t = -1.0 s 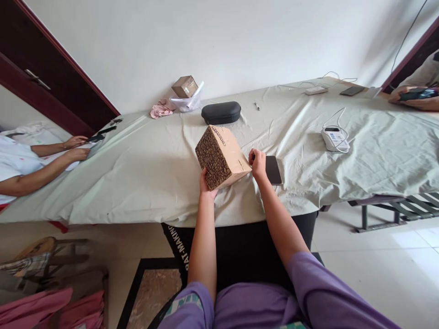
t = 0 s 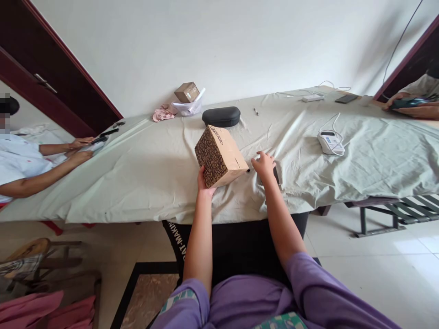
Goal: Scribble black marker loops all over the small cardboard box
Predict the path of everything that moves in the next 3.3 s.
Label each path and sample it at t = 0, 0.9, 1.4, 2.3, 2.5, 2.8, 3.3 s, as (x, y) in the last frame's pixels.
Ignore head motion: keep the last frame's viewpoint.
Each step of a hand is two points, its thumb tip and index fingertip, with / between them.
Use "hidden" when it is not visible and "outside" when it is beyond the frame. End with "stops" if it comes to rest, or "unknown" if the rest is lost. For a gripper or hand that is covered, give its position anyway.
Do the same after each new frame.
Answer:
small cardboard box with black scribbles: (220, 156) (221, 155) (221, 155) (210, 165) (209, 165) (209, 165) (219, 157)
black smartphone: (273, 175) (275, 156) (276, 156) (218, 147) (217, 147) (215, 147) (251, 148)
left hand: (204, 166)/(213, 161) (206, 165)/(213, 162) (206, 165)/(214, 162) (202, 164)/(204, 153) (200, 164)/(205, 153) (200, 164)/(205, 154) (203, 166)/(210, 160)
right hand: (253, 161)/(256, 155) (281, 147)/(273, 149) (290, 150)/(278, 144) (226, 133)/(206, 134) (224, 135)/(205, 134) (222, 136)/(203, 135) (260, 139)/(248, 140)

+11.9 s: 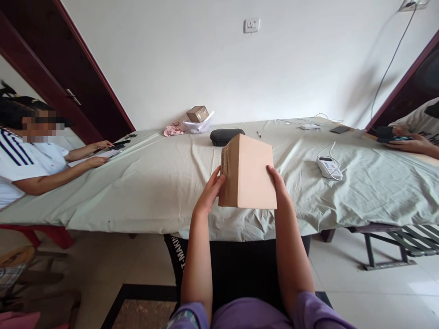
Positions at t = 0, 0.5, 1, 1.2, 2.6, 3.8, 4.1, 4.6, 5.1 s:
small cardboard box with black scribbles: (247, 172) (246, 181) (235, 174) (235, 179) (238, 186) (227, 177) stops
black marker pen: hidden hidden hidden hidden hidden hidden (249, 183) (245, 173) (249, 174)
left hand: (225, 172)/(221, 166) (229, 188)/(228, 178) (226, 184)/(209, 159) (241, 190)/(214, 158) (215, 178)/(220, 164) (208, 177)/(220, 174) (204, 180)/(216, 174) (208, 180)/(221, 174) (207, 180)/(220, 173)
right hand: (266, 166)/(256, 168) (262, 171)/(250, 171) (247, 189)/(251, 160) (243, 183)/(249, 160) (247, 192)/(248, 158) (262, 167)/(256, 163) (255, 177)/(257, 173) (243, 174)/(243, 174) (247, 173)/(247, 175)

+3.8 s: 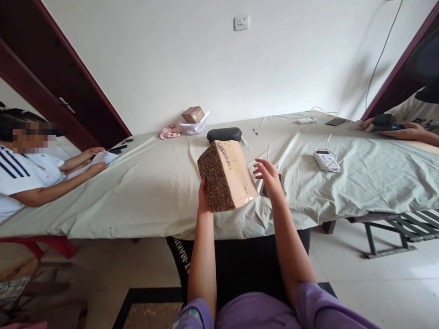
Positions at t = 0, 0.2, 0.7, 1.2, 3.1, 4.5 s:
black marker pen: hidden (248, 181) (244, 171) (247, 172) hidden (240, 161)
right hand: (259, 163)/(254, 161) (253, 175)/(255, 170) (242, 172)/(242, 172) (246, 171)/(246, 173) unknown

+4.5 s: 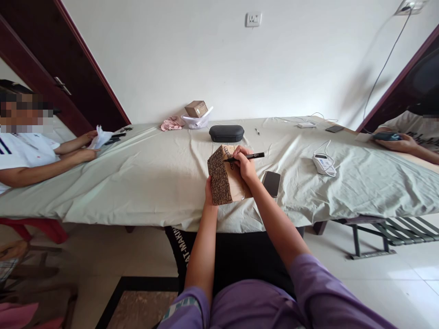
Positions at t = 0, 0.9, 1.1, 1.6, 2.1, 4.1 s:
black marker pen: (246, 157) (246, 155) (257, 155) (273, 173) (258, 178) (248, 183)
left hand: (211, 175)/(222, 170) (211, 175)/(222, 169) (209, 174)/(220, 169) (206, 175)/(216, 168) (204, 176)/(215, 169) (203, 176)/(212, 170)
right hand: (232, 151)/(235, 158) (233, 147)/(237, 155) (249, 150)/(251, 152) (270, 174)/(267, 169) (265, 181)/(260, 178) (245, 165)/(245, 164)

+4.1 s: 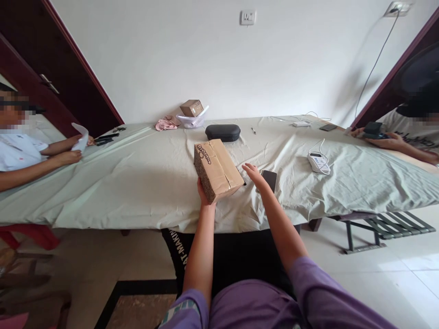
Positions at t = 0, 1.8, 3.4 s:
small cardboard box with black scribbles: (218, 170) (224, 167) (250, 167)
black smartphone: (269, 181) (263, 179) (229, 185)
left hand: (199, 176)/(208, 170) (211, 180)/(213, 174) (212, 171)/(219, 182)
right hand: (242, 164)/(242, 164) (259, 181)/(263, 179) (233, 175)/(217, 176)

